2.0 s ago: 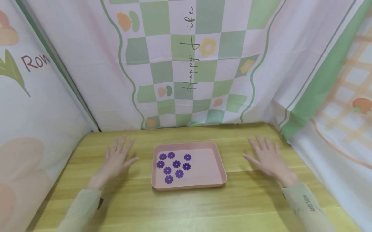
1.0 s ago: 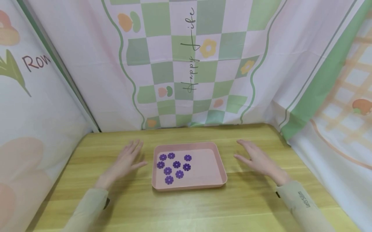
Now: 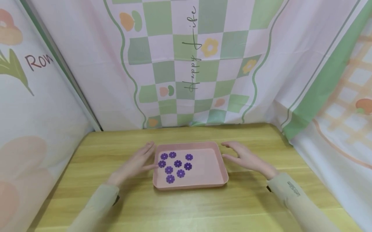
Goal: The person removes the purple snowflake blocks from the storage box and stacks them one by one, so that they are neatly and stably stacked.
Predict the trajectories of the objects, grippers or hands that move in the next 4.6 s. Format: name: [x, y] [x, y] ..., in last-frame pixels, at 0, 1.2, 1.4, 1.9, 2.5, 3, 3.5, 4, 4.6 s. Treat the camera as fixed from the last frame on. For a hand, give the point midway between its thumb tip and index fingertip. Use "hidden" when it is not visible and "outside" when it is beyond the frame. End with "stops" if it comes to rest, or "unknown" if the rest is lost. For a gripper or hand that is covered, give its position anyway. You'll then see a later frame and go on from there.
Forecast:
right hand: [230, 149] [211, 150] [209, 150] [203, 151] [198, 154] stops

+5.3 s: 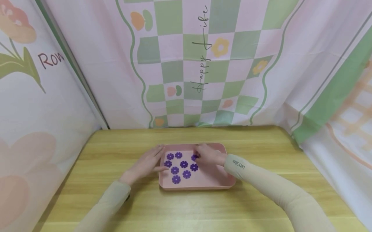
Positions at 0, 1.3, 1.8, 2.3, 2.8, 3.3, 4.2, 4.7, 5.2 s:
purple snowflake block: [195, 158] [196, 158] [199, 157] [208, 153] [218, 149] [228, 149] [245, 156] [246, 160] [247, 161]
right hand: [203, 157] [205, 159] [207, 158] [216, 154] [226, 150] [238, 151] [253, 158] [255, 162] [256, 163]

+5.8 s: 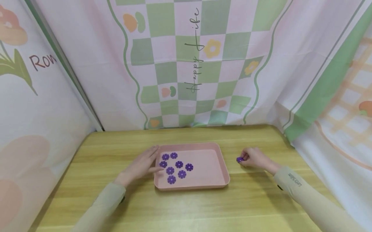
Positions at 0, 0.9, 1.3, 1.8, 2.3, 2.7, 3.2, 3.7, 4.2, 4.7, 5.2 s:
right hand: [249, 162] [246, 158] [241, 155] [232, 152] [220, 154] [211, 157] [205, 160] [199, 165] [198, 166] stops

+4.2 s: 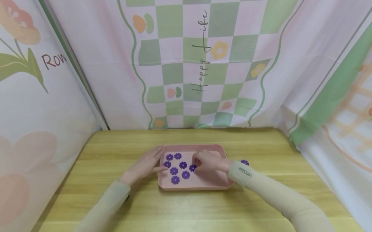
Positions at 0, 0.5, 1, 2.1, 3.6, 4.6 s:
dark purple snowflake block: [193, 168] [193, 168] [193, 168] [193, 167] [203, 165] [219, 154]
right hand: [202, 168] [201, 169] [201, 168] [202, 169] [212, 166] [228, 156]

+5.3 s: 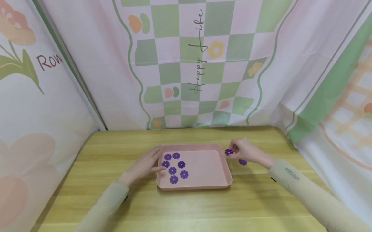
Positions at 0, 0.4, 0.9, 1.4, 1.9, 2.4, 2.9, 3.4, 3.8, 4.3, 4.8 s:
dark purple snowflake block: [228, 152] [235, 154] [240, 156] [241, 159] [242, 160] stops
right hand: [237, 154] [244, 156] [249, 158] [250, 161] [251, 162] [251, 162] [251, 163] [250, 162] [249, 159] [241, 155] [233, 154]

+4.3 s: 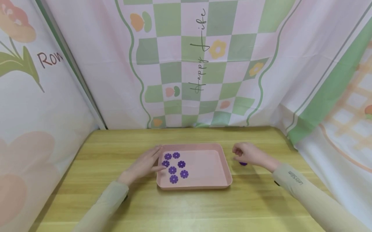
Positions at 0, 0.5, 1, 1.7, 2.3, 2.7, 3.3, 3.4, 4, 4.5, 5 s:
right hand: [242, 156] [234, 155] [224, 158] [211, 166] [203, 170] [199, 172] [196, 174] [195, 174] [194, 175] [195, 175] [199, 175]

